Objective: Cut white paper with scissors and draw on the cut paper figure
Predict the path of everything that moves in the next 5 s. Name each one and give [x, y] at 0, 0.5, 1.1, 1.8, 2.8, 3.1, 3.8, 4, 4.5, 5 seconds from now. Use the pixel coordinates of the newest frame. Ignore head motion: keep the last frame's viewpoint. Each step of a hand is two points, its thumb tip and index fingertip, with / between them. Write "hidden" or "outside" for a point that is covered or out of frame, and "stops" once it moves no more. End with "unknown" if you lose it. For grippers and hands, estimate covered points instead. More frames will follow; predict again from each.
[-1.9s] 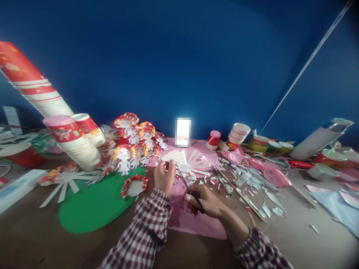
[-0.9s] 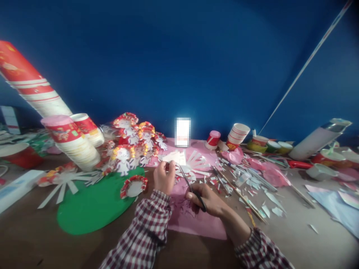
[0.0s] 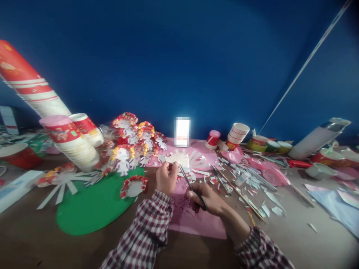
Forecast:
black-handled scissors: [190, 187] [193, 185] [193, 185] [192, 185] [195, 181] stops
white paper piece: [179, 160] [189, 170] stops
left hand: [178, 163]/[176, 171] [186, 168]/[182, 176] [187, 171]/[183, 177] [187, 171]/[183, 178] [190, 172]/[191, 177] [190, 173]/[192, 178] [191, 172]/[189, 182] [191, 172]/[190, 181] [190, 173]/[191, 177] [190, 173]/[191, 178]
right hand: [187, 194]/[191, 200] [189, 191]/[190, 196] [189, 191]/[190, 196] [188, 192]/[191, 197] [190, 186]/[193, 191] [190, 186]/[191, 190] [191, 187]/[194, 192] [192, 188]/[194, 192] [192, 189]/[194, 192] [191, 188]/[191, 191]

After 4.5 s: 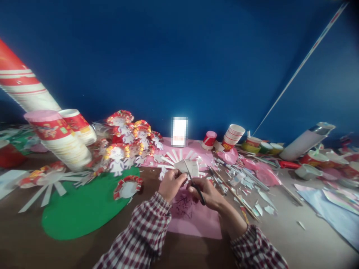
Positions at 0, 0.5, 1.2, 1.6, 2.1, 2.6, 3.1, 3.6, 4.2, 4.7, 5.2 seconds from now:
white paper piece: [188, 168] [187, 168] [188, 169] [187, 171] [187, 174] [190, 170] [189, 173] stops
left hand: [187, 173]/[188, 177] [187, 173]/[187, 179] [187, 174]/[185, 181] [185, 176]/[184, 182] [185, 179]/[183, 183] [187, 175]/[185, 180] [186, 177]/[183, 182] stops
right hand: [188, 189]/[190, 193] [187, 188]/[187, 191] [188, 190]/[191, 194] [187, 194]/[192, 198] [188, 198]/[194, 201] [189, 191]/[192, 198] [190, 194]/[194, 200] [190, 194]/[195, 203] stops

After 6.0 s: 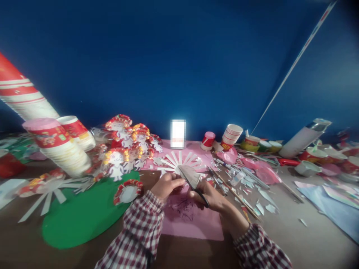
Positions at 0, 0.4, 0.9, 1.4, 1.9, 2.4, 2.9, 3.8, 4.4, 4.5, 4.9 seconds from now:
left hand: [188, 180]/[184, 184] [183, 172]/[181, 177] [184, 175]/[180, 182] [184, 175]/[181, 181] [184, 173]/[182, 175] [186, 172]/[183, 175] [185, 172]/[182, 176] [185, 172]/[183, 175] [184, 172]/[183, 174] stops
right hand: [189, 196]/[197, 204] [190, 194]/[196, 203] [191, 194]/[197, 203] [190, 193]/[197, 203] [192, 194]/[198, 203] [193, 190]/[192, 199] [192, 193]/[192, 198] [192, 192]/[197, 198] [192, 192]/[199, 199] [191, 191]/[199, 199] [191, 193]/[198, 203]

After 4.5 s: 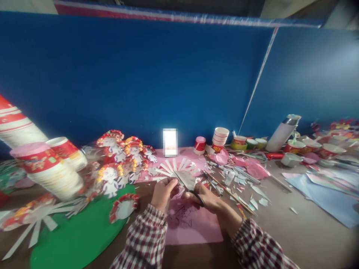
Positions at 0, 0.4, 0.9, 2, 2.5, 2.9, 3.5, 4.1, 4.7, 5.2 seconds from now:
white paper piece: [185, 179] [184, 180] [184, 179] [185, 175] [186, 175] [185, 176] [185, 175] [183, 174] stops
right hand: [186, 195]/[194, 203] [185, 197]/[194, 206] [186, 197]/[187, 202] [185, 193]/[184, 198] [186, 194]/[181, 197] [185, 197]/[183, 200] [184, 196]/[181, 198] [183, 199]/[180, 198] [182, 198]/[182, 194] [181, 197]/[183, 193]

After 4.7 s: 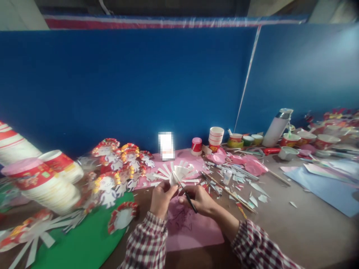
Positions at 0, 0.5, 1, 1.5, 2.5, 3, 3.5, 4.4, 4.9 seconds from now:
right hand: [179, 201]/[181, 197] [179, 201]/[182, 196] [179, 200]/[187, 201] [180, 199]/[183, 197] [180, 199]/[184, 197] [181, 199]/[186, 198] [180, 198]/[187, 199] [178, 201]/[188, 202] [178, 200]/[187, 203]

